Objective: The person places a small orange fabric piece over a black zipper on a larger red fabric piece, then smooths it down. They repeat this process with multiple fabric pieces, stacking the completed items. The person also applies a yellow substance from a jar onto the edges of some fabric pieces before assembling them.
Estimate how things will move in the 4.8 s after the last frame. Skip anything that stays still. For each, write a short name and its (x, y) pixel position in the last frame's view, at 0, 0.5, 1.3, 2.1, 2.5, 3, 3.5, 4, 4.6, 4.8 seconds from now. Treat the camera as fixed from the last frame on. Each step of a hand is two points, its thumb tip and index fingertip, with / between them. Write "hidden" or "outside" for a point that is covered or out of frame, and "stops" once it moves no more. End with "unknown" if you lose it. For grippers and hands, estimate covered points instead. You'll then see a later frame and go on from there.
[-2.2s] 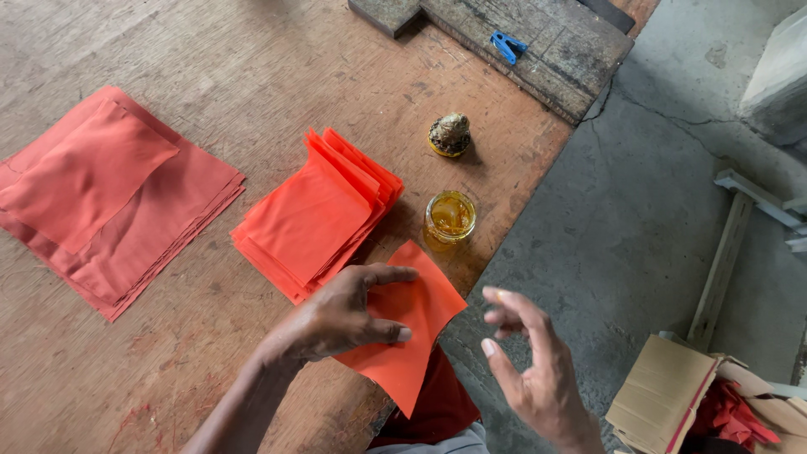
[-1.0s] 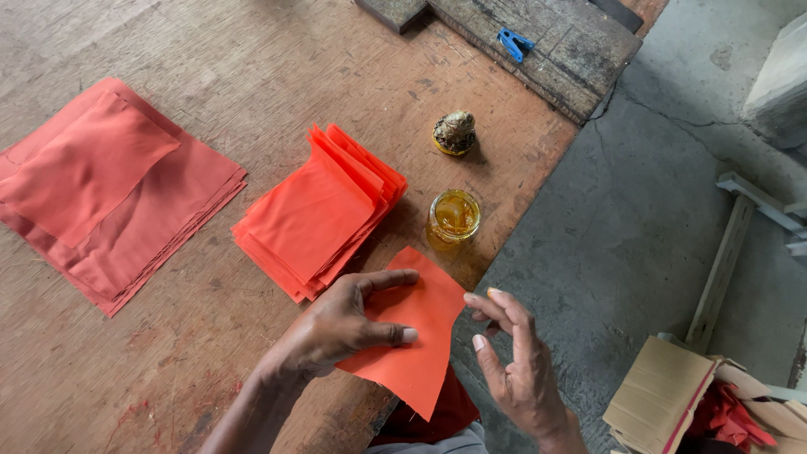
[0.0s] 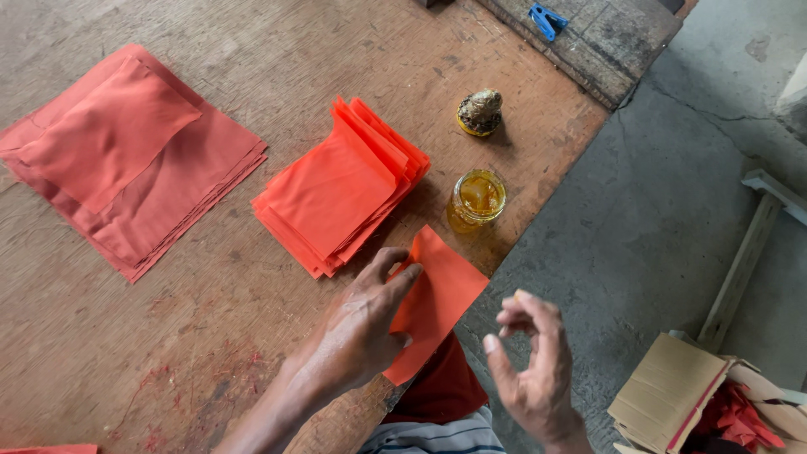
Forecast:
left hand: (406, 341)/(419, 261) (398, 338)/(415, 261) (407, 358)/(419, 259) (406, 325)/(418, 264) (418, 303)/(429, 260) (418, 298)/(427, 268) (421, 293)/(427, 262) (417, 303)/(426, 257) stops
right hand: (490, 336)/(514, 294) (441, 437)/(448, 381) (482, 351)/(495, 282) (473, 377)/(465, 317) (505, 370)/(508, 306) (497, 252)/(491, 224) (510, 252)/(509, 212) (495, 346)/(506, 271) (471, 379)/(473, 300) (450, 412)/(444, 332)

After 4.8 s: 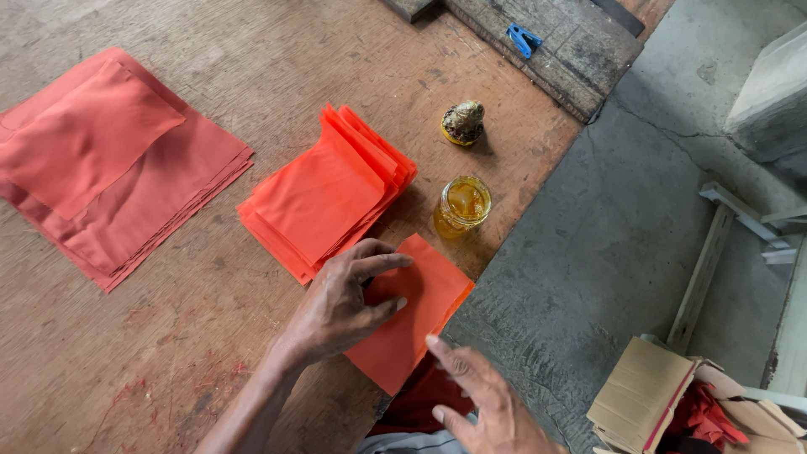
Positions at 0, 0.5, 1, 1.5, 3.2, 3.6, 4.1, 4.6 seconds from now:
small orange fabric piece: (406, 313) (409, 311) (409, 309) (406, 316) (586, 387) (411, 307) (395, 306) (391, 308)
left hand: (399, 305)/(408, 263) (402, 303)/(409, 262) (405, 301)/(410, 263) (403, 294)/(419, 266) (552, 398)/(583, 382) (406, 319)/(413, 255) (378, 316)/(367, 248) (373, 320)/(364, 256)
right hand: (435, 419)/(428, 338) (447, 422)/(406, 375) (467, 414)/(409, 376) (479, 390)/(422, 352) (497, 241)/(477, 204) (511, 232)/(501, 213) (475, 375)/(482, 305) (452, 386)/(460, 308)

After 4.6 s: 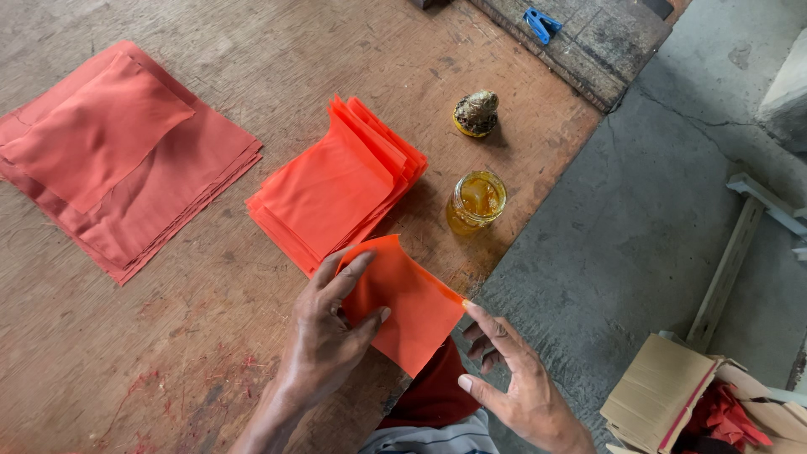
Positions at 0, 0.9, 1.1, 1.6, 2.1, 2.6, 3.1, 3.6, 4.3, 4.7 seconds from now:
right hand: (462, 381)/(471, 302) (467, 401)/(444, 343) (486, 400)/(430, 350) (510, 348)/(486, 302) (485, 254)/(478, 213) (513, 257)/(512, 218) (481, 376)/(472, 300) (469, 387)/(468, 307) (454, 415)/(427, 365) (445, 422)/(446, 359)

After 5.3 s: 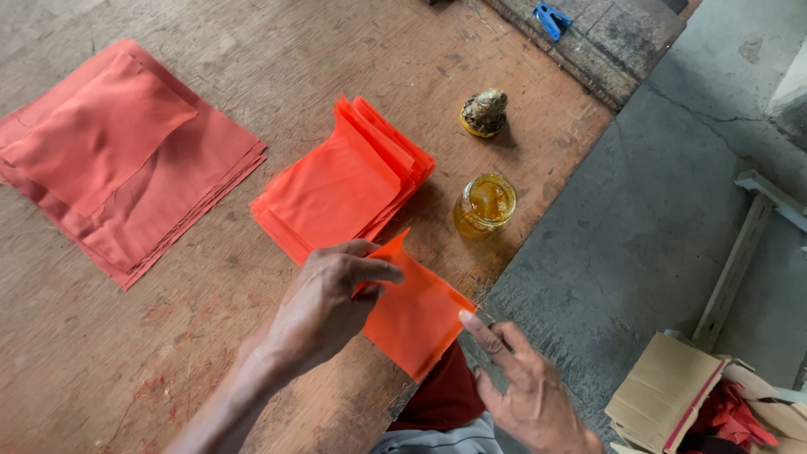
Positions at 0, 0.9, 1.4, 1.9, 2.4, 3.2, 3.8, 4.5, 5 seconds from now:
small orange fabric piece: (411, 306) (421, 295) (410, 306) (410, 316) (414, 318) (424, 326) (418, 319) stops
left hand: (376, 287)/(399, 272) (427, 338)/(421, 265) (412, 352)/(378, 305) (413, 367)/(378, 316) (407, 379)/(379, 316) (413, 386)/(391, 333) (407, 384)/(389, 322) (400, 385)/(383, 320) (395, 389)/(383, 319)
right hand: (479, 378)/(465, 314) (524, 334)/(545, 286) (510, 342)/(536, 293) (490, 340)/(514, 283) (492, 337)/(507, 281) (495, 257)/(487, 216) (511, 261)/(511, 211) (473, 388)/(493, 296) (458, 415)/(444, 347)

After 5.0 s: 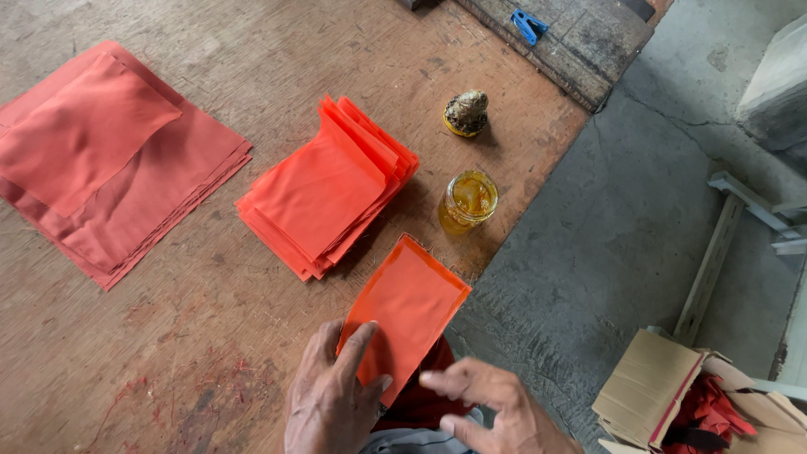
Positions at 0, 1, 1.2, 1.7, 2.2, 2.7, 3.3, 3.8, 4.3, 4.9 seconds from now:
left hand: (382, 387)/(369, 317) (352, 358)/(347, 294) (326, 322)/(329, 273) (395, 290)/(378, 275) (408, 268)/(391, 233) (406, 264)/(392, 223) (429, 256)/(414, 218) (415, 234)/(411, 216) stops
right hand: (445, 411)/(430, 344) (458, 423)/(412, 381) (455, 420)/(417, 377) (499, 370)/(448, 321) (468, 398)/(415, 363) (498, 347)/(473, 295) (490, 267)/(483, 213) (513, 252)/(512, 216) (478, 366)/(469, 293) (460, 401)/(423, 371)

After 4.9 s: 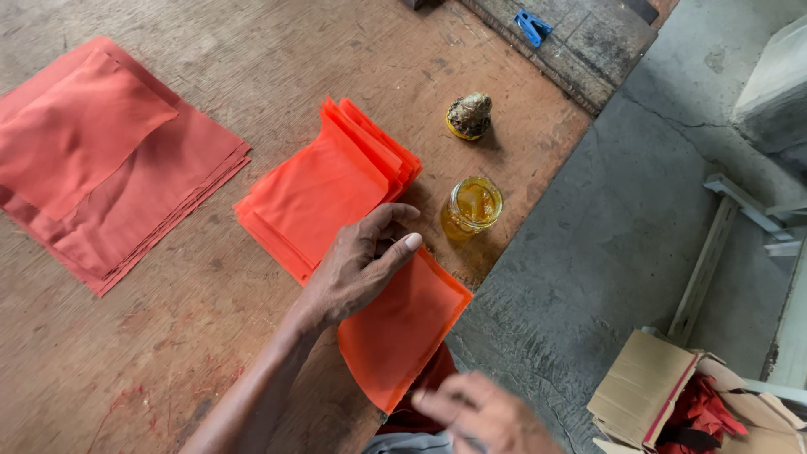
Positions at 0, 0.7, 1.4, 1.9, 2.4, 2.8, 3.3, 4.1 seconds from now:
small orange fabric piece: (402, 327) (398, 328) (392, 336) (443, 351) (393, 291) (400, 302) (392, 322) (394, 308)
left hand: (417, 238)/(414, 218) (434, 278)/(432, 232) (412, 310)/(427, 292) (415, 344)/(400, 315) (371, 284)/(360, 266) (382, 297)/(373, 266) (381, 300)/(363, 257) (374, 286)/(370, 268)
right hand: (460, 404)/(423, 374) (513, 341)/(497, 302) (519, 332)/(527, 284) (544, 309)/(566, 263) (492, 334)/(521, 289) (504, 328)/(531, 286) (505, 329)/(528, 289) (485, 344)/(499, 305)

